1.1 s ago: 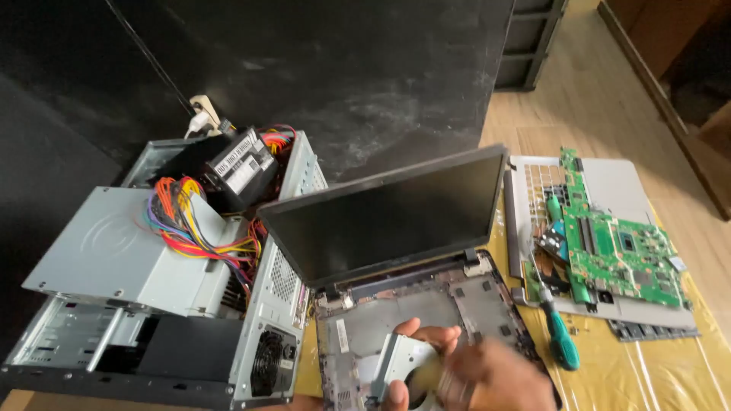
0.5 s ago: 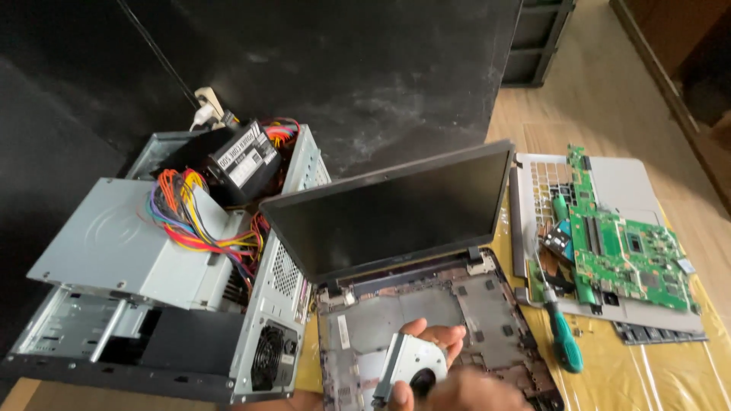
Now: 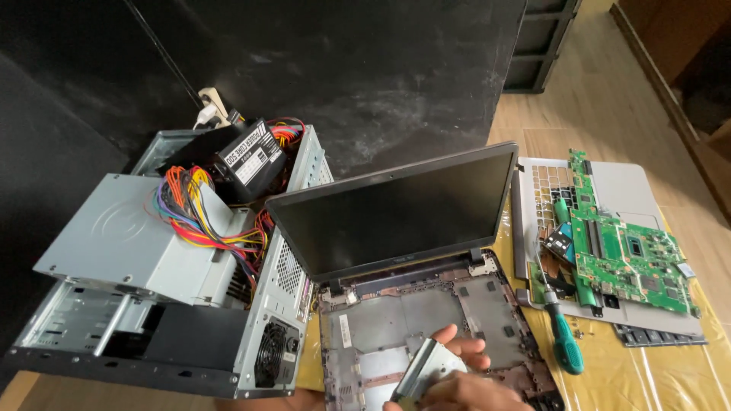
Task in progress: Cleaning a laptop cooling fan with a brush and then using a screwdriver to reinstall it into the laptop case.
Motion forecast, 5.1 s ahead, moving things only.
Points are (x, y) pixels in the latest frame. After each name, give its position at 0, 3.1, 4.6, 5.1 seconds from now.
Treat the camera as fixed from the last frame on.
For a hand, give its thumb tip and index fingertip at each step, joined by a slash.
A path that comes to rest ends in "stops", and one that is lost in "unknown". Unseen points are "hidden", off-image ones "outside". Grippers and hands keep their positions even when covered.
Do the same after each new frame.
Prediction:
silver laptop cooling fan: (434, 368) (412, 380) (412, 379) (424, 410)
wooden paintbrush with red tip: (411, 403) hidden outside (522, 376)
left hand: (394, 391)/(451, 324) (374, 351)/(432, 334) (436, 382)/(434, 331) (440, 407)/(435, 324)
right hand: (534, 408)/(566, 385) (512, 392)/(506, 382) (470, 402)/(469, 391) (484, 407)/(468, 405)

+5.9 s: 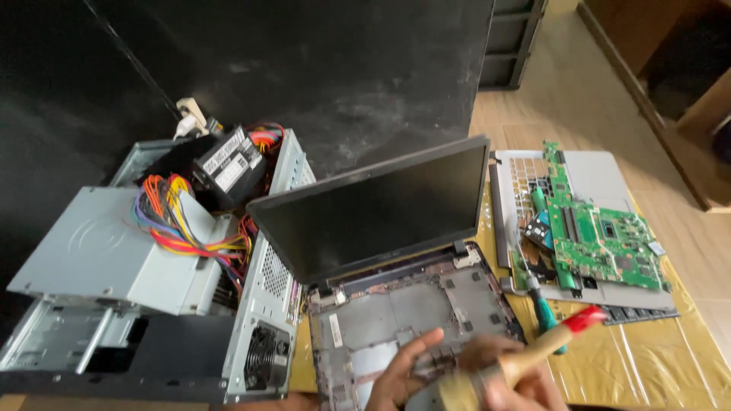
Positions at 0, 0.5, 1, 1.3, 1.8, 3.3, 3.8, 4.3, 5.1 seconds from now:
silver laptop cooling fan: (425, 400) (422, 384) (440, 369) (457, 383) (439, 374) (415, 369) (407, 370) (436, 395) (421, 366)
wooden paintbrush with red tip: (516, 363) (529, 365) (506, 381) (523, 372) (552, 381) (402, 408) (416, 398) (507, 352) (485, 379)
left hand: (455, 402)/(442, 326) (460, 396)/(416, 331) (452, 388)/(433, 374) (458, 406)/(446, 366) (434, 407)/(435, 351) (430, 391)/(406, 348) (422, 393)/(405, 344) (440, 382)/(433, 362) (415, 362)/(411, 346)
right hand: (491, 381)/(471, 377) (498, 388)/(487, 381) (465, 400)/(446, 372) (494, 400)/(465, 368) (473, 379)/(475, 385) (469, 353)/(529, 405) (480, 390)/(492, 386) (482, 354)/(470, 344) (438, 372)/(449, 363)

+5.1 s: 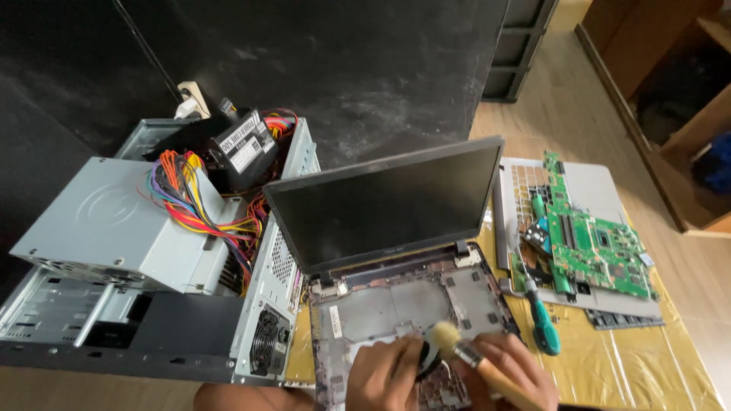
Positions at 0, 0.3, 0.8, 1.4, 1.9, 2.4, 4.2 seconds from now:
silver laptop cooling fan: (427, 358) (424, 360) (427, 345) (424, 342) (421, 346) (417, 346) (439, 358)
wooden paintbrush with red tip: (491, 372) (478, 359) (502, 361) (465, 371) (476, 380) (544, 401) (529, 361)
left hand: (422, 355)/(419, 338) (417, 359)/(420, 338) (443, 366)/(430, 352) (414, 354)/(412, 321) (408, 361)/(406, 327) (400, 360)/(402, 325) (433, 377)/(429, 330)
right hand: (445, 364)/(456, 356) (463, 351)/(460, 347) (474, 362)/(486, 378) (431, 369)/(442, 360) (480, 369)/(477, 343) outside/(432, 407) (472, 366)/(457, 363)

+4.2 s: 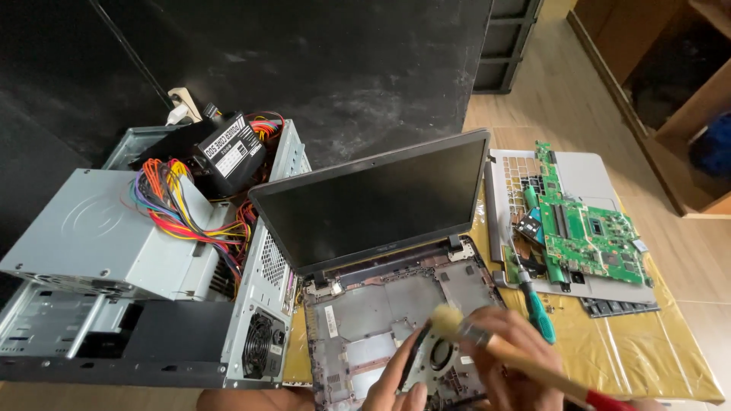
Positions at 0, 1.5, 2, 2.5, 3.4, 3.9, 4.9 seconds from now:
silver laptop cooling fan: (432, 358) (422, 350) (419, 344) (423, 350) (424, 351) (425, 349) (397, 339)
wooden paintbrush with red tip: (520, 358) (536, 371) (547, 398) (525, 404) (514, 365) (541, 330) (466, 368)
left hand: (425, 379)/(422, 331) (414, 379)/(407, 331) (411, 369)/(403, 325) (414, 374)/(410, 331) (419, 376)/(407, 331) (420, 373)/(409, 329) (404, 361)/(390, 311)
right hand: (464, 365)/(449, 364) (477, 364)/(465, 352) (483, 398)/(469, 361) (441, 407)/(434, 361) (456, 365)/(457, 345) (487, 334)/(467, 326) (444, 351)/(449, 346)

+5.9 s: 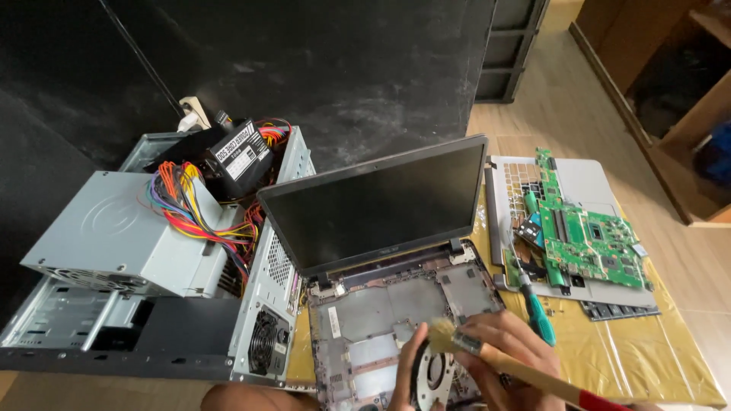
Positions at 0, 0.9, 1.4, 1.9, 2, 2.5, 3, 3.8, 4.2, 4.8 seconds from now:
silver laptop cooling fan: (433, 372) (384, 357) (361, 358) (356, 357) (356, 357) (441, 386) (420, 376) (400, 380) (374, 364) (413, 326)
wooden paintbrush with red tip: (520, 370) (681, 360) (666, 366) (625, 362) stops
left hand: (436, 400)/(422, 333) (386, 362)/(373, 318) (359, 353)/(352, 320) (347, 347)/(348, 317) (351, 353)/(350, 318) outside/(426, 354) (418, 392)/(410, 332) (383, 363)/(390, 353) (353, 339)/(361, 342) (390, 373)/(378, 326)
right hand: (450, 367)/(456, 374) (637, 368)/(702, 376) (638, 370)/(662, 358) (614, 380)/(624, 349) (619, 377)/(638, 346) (445, 399)/(450, 409) (432, 394)/outside (439, 399)/(442, 346) (409, 392)/(424, 355) (434, 351)/(431, 315)

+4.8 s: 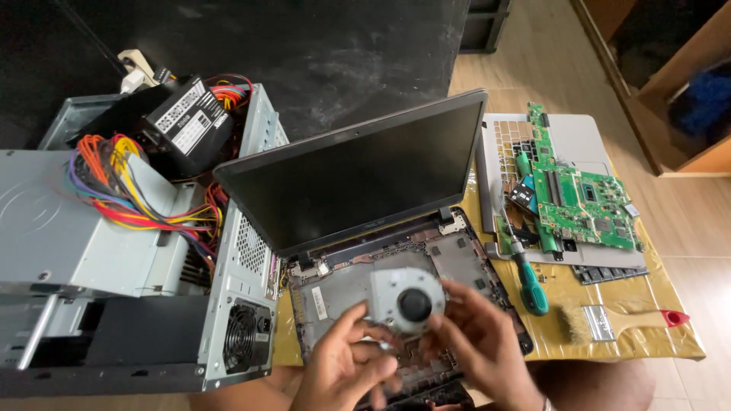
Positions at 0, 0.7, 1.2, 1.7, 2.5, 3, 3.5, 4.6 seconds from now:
silver laptop cooling fan: (405, 300) (408, 272) (406, 276) stops
left hand: (386, 355)/(367, 300) (381, 319)/(376, 293) (385, 326)/(384, 294) (384, 318)/(387, 311) (375, 302)/(377, 300) (356, 302)/(354, 297) (367, 303)/(360, 275) (423, 338)/(417, 285)
right hand: (431, 327)/(426, 288) (431, 279)/(438, 249) (435, 285)/(437, 260) (446, 306)/(446, 289) (424, 295)/(424, 281) (426, 294)/(425, 281) (439, 300)/(433, 292) (488, 362)/(485, 403)

